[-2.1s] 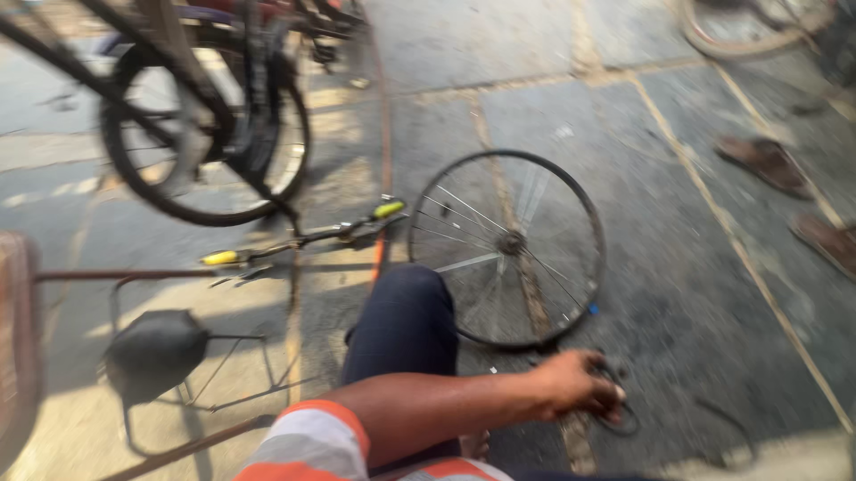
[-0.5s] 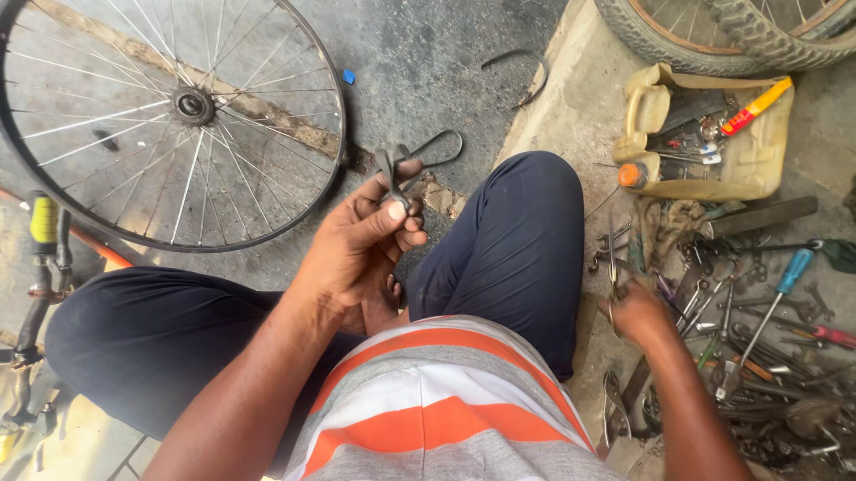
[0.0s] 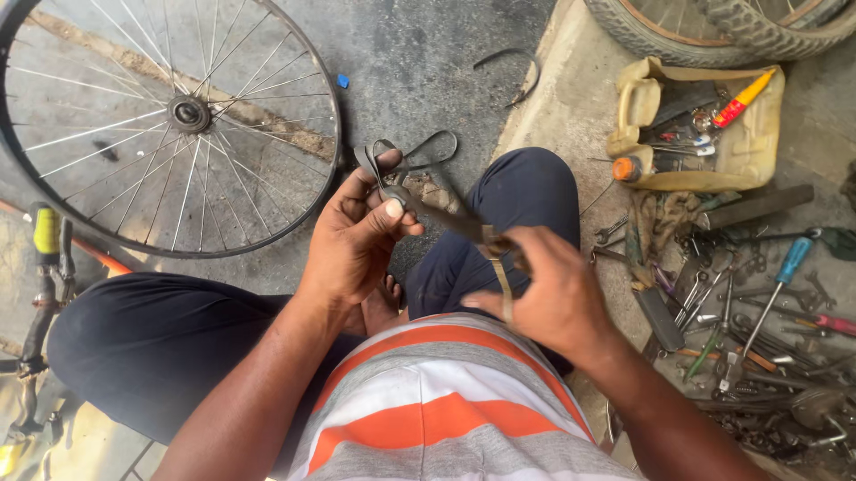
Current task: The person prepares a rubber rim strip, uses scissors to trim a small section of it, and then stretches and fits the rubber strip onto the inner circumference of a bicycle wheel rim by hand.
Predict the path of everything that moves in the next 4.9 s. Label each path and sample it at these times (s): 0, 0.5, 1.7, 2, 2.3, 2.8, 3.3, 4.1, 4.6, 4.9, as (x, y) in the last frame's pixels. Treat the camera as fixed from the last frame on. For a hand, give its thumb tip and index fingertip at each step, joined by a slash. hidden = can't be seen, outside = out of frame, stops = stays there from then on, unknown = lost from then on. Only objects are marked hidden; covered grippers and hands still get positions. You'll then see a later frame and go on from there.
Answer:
black rubber rim strip: (408, 158) (403, 159) (401, 167) (400, 161) (398, 161) (368, 172) (350, 178) (410, 163) (411, 150) (414, 168)
brass-handled scissors: (481, 238) (439, 232) (529, 236) (609, 236) (605, 278) hidden hidden hidden hidden hidden
bare spoked bicycle wheel: (185, 115) (185, 115) (185, 115) (185, 115) (185, 115) (185, 115) (185, 115) (158, 122) (157, 97) (216, 198)
left hand: (397, 203)/(394, 158) (392, 204)/(376, 158) (394, 201)/(395, 186) (372, 188)/(387, 196) (359, 190)/(360, 196) (312, 171)/(337, 156) (316, 184)/(334, 178) (121, 235)/(133, 244) (180, 215)/(128, 217) (76, 184)/outside
right hand: (468, 303)/(506, 235) (434, 297)/(463, 234) (510, 242)/(534, 231) (603, 267)/(633, 257) (594, 318)/(624, 301) (506, 186)/(502, 172) (337, 206)/(334, 185) (462, 125)/(470, 115) (472, 69)/(482, 37) (445, 109)/(436, 88)

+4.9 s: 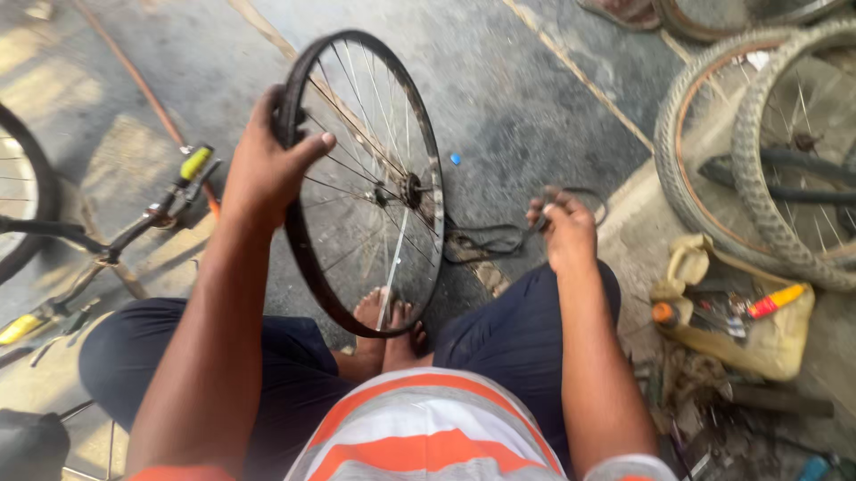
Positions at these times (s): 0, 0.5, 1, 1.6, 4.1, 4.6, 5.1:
black rubber rim strip: (502, 238) (505, 234) (449, 182) (449, 146) (449, 183) (437, 186) (452, 126)
bare spoked bicycle wheel: (368, 187) (416, 150) (426, 152) (445, 163) (431, 183) (422, 188) (440, 160)
left hand: (325, 135)/(283, 83) (405, 205)/(364, 113) (429, 222)/(425, 221) (394, 228)/(394, 258) (336, 326)/(341, 334) (308, 324)/(305, 317) (367, 197)/(373, 181)
right hand: (546, 207)/(547, 190) (544, 203)/(546, 177) (411, 224)/(429, 162) (497, 50)/(471, 30) unknown

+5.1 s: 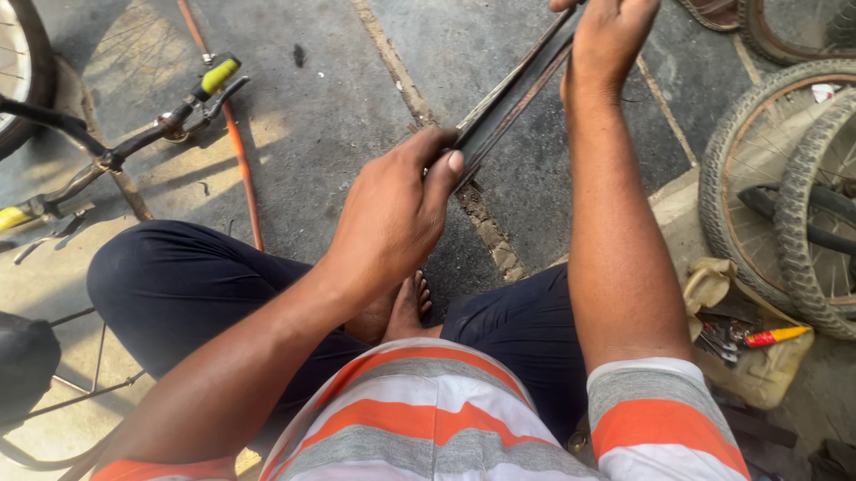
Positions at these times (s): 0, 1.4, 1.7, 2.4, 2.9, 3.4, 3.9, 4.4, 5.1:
black rubber rim strip: (515, 91) (495, 98) (554, 111) (543, 206) (566, 214) stops
bare spoked bicycle wheel: (488, 127) (499, 147) (495, 143) (463, 154) (466, 216) (420, 208) (417, 208) (524, 173) (409, 142)
steel pliers: hidden hidden hidden hidden hidden outside outside (664, 451) (550, 259)
left hand: (450, 156)/(453, 138) (415, 191)/(424, 176) (413, 198)/(425, 184) (515, 94)/(487, 44) (495, 280)/(495, 248) (447, 287)/(449, 271) (453, 278)/(452, 267) (563, 221)/(542, 188) (505, 255)/(484, 221)

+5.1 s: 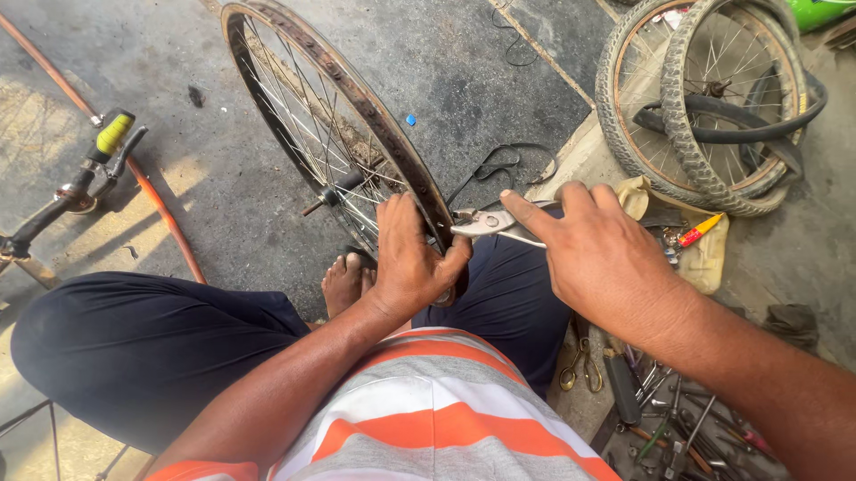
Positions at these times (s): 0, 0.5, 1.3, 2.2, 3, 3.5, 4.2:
bare spoked bicycle wheel: (345, 160) (353, 165) (356, 177) (353, 169) (351, 160) (334, 130) (337, 132)
steel pliers: (498, 223) (494, 230) (499, 220) (500, 225) (564, 201) (411, 220) (387, 193)
left hand: (460, 235)/(433, 211) (464, 234)/(442, 221) (466, 223)/(445, 209) (466, 231)/(441, 213) (396, 189)/(372, 172) (335, 61)/outside (356, 72)/outside
right hand: (562, 242)/(508, 197) (549, 250)/(503, 207) (542, 232)/(551, 211) (550, 223)/(554, 213) (547, 216)/(547, 219) (391, 240)/(390, 225) (363, 214)/(367, 205)

